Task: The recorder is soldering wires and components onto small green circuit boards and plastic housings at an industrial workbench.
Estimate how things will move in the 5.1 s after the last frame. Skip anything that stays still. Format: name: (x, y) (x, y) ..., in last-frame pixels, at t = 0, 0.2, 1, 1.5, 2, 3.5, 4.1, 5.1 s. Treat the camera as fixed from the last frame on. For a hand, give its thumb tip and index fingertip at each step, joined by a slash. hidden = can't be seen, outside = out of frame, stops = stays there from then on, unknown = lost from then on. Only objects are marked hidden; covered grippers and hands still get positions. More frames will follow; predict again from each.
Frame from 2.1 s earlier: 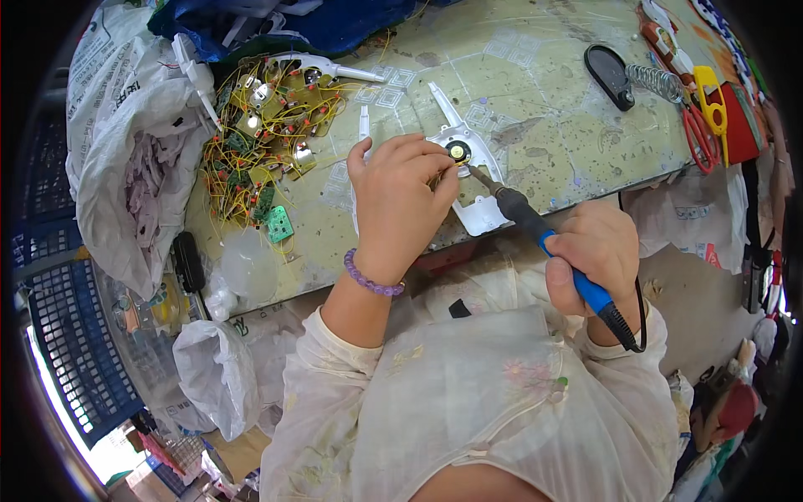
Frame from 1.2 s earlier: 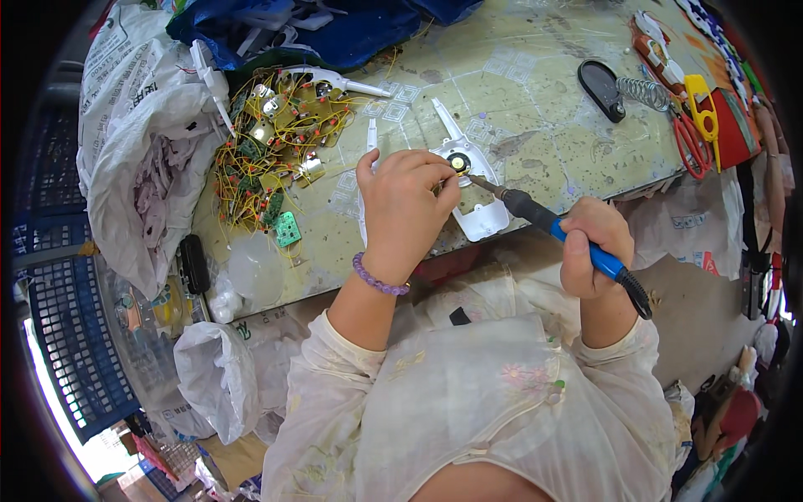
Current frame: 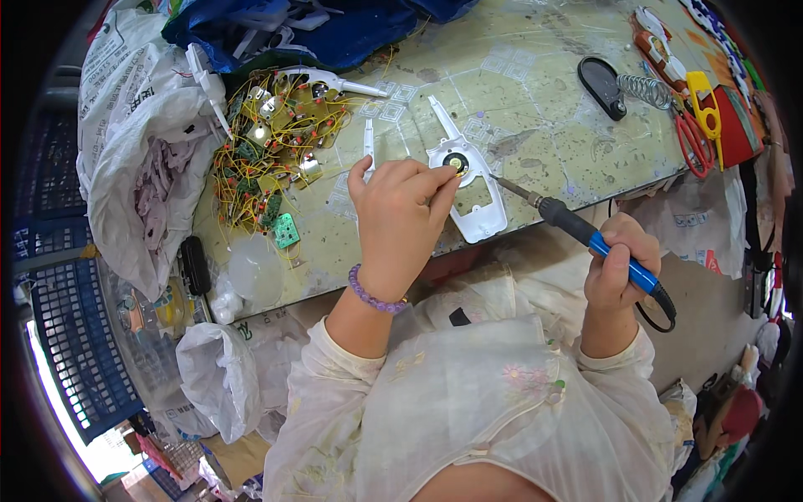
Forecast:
blue and black soldering iron: (580, 227) (572, 227) (549, 220) (538, 230) (529, 239) (681, 90) (662, 98) (662, 98)
white housing with speaker: (465, 176) (465, 176) (465, 176) (465, 176) (465, 176) (465, 175) (477, 190) (410, 202)
white solid back housing: (366, 169) (366, 169) (366, 169) (366, 169) (366, 169) (366, 169) (366, 169) (353, 189)
small wired circuit board: hidden hidden hidden hidden hidden (399, 214) (399, 214) (373, 200)
right hand: (612, 253)/(613, 236) (604, 249)/(607, 233) (571, 239)/(575, 225) (551, 259)/(559, 245) (543, 270)/(549, 258) (682, 70)/(685, 80) (497, 111)/(482, 113) (375, 123)/(390, 134)

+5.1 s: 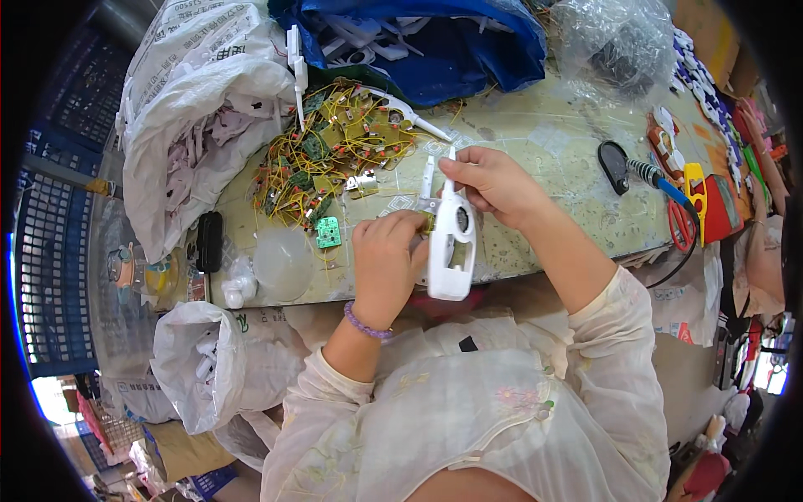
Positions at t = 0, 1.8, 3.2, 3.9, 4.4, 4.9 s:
white solid back housing: hidden hidden (423, 231) (409, 229) (392, 205) (392, 205)
left hand: (427, 240)/(422, 220) (233, 144)/(236, 136) (387, 247)/(399, 236) (409, 248)/(412, 219) (375, 162)/(375, 154) (389, 126)/(392, 124)
right hand: (443, 160)/(447, 172) (445, 164)/(447, 141) (436, 202)/(433, 199) (426, 230)/(408, 222) (468, 237)/(458, 224) (471, 231)/(467, 211)

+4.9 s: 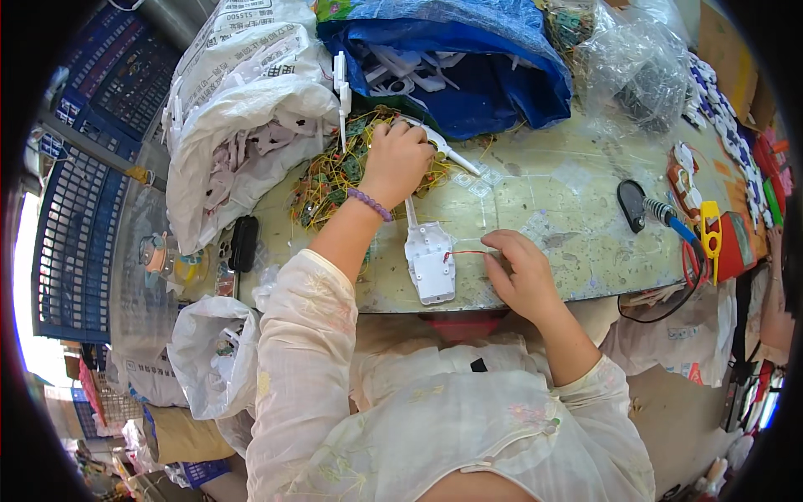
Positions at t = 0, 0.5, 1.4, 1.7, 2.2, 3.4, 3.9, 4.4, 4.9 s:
blue and black soldering iron: (671, 220) (671, 220) (671, 220) (671, 220) (671, 220) (671, 220) (671, 220) (683, 218) (619, 297)
small wired circuit board: hidden (446, 175) (523, 233) (489, 252) (482, 248) (479, 248) (497, 256) stops
left hand: (424, 156)/(427, 154) (445, 171)/(443, 154) (470, 259)/(477, 237) (468, 262)/(470, 243) (468, 264)/(467, 256) (464, 265)/(463, 259) (471, 273)/(474, 267) (473, 276)/(473, 269) (486, 278)/(486, 271)
right hand: (491, 259)/(489, 241) (491, 257)/(494, 245) (529, 239)/(536, 221) (501, 257)/(498, 231) (491, 269)/(490, 249) (483, 263)/(492, 228) (499, 272)/(504, 225) (678, 210)/(684, 217) (654, 313)/(650, 305)

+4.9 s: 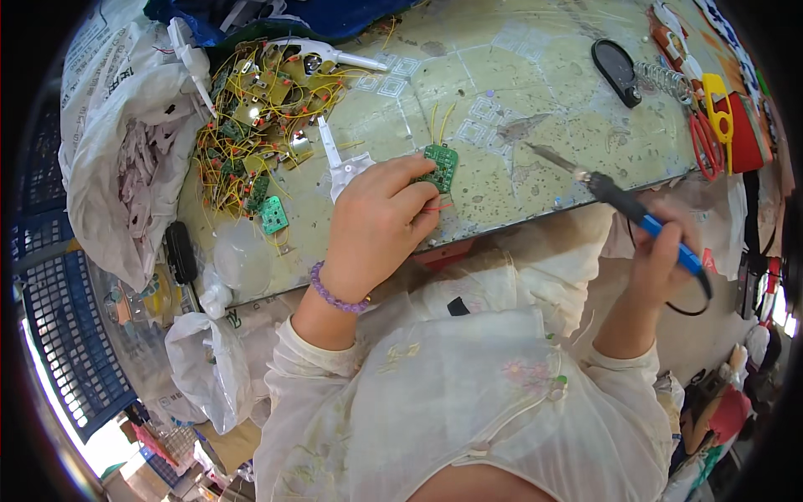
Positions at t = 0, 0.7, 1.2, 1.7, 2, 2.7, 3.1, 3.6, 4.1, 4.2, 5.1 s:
blue and black soldering iron: (627, 206) (550, 251) (544, 255) (541, 256) (535, 260) (531, 264) (536, 265) (555, 255) (552, 254) (551, 256) (532, 254)
right hand: (677, 228)/(669, 213) (574, 293)/(577, 263) (565, 296)/(570, 270) (560, 293)/(565, 270) (554, 297)/(560, 278) (548, 295)/(554, 283) (550, 306)/(557, 288) (569, 299)/(578, 275) (566, 290)/(575, 270) (566, 293)/(576, 272) (548, 284)/(557, 270)

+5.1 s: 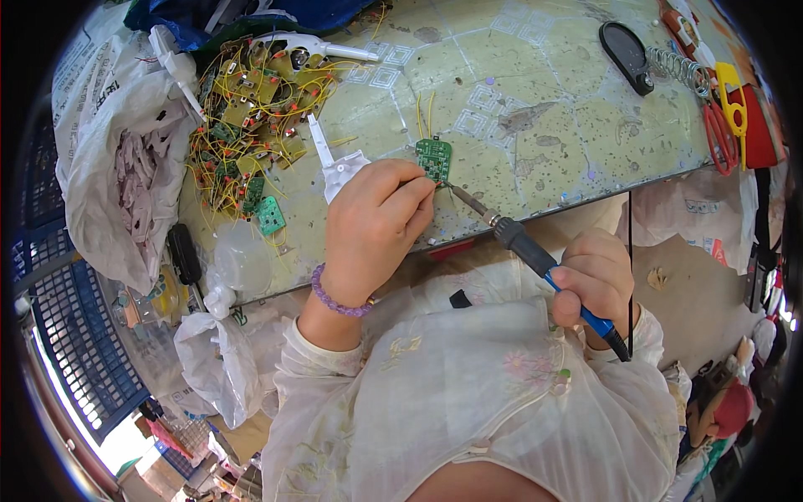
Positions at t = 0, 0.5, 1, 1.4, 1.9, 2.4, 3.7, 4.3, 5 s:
blue and black soldering iron: (533, 255) (528, 258) (520, 260) (565, 248) (748, 210) (723, 102) (712, 97) stops
small wired circuit board: (433, 161) (433, 161) (433, 161) (433, 161) (433, 161) (433, 161) (433, 161) (444, 157) (377, 170)
white housing with speaker: hidden hidden hidden hidden hidden hidden outside (549, 158) (455, 161)
right hand: (550, 287)/(559, 274) (540, 293)/(553, 278) (522, 299)/(538, 284) (571, 309)/(586, 282) (767, 248)/(757, 239) (744, 94)/(738, 103) (567, 167)/(575, 151) (572, 140)/(566, 110) (473, 134)/(464, 102)

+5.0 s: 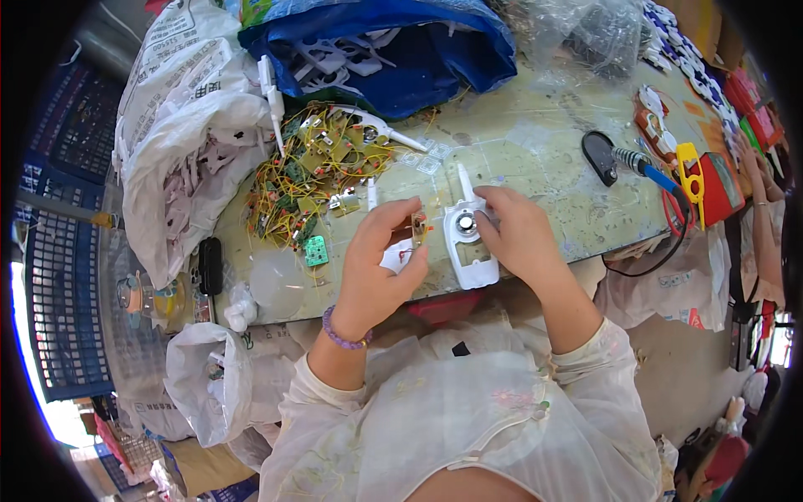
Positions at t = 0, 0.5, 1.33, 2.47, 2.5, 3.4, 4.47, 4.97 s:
blue and black soldering iron: (652, 173) (652, 173) (652, 173) (542, 283) (542, 283) (527, 274) stops
left hand: (424, 249)/(416, 200) (426, 261)/(414, 203) (444, 239)/(444, 230) (453, 235)/(451, 234) stops
right hand: (485, 215)/(481, 192) (445, 214)/(435, 193) (496, 219)/(515, 188) (550, 318)/(560, 297) (549, 317)/(559, 297) (534, 303)/(546, 286) (527, 307)/(531, 296) (532, 308)/(538, 296)

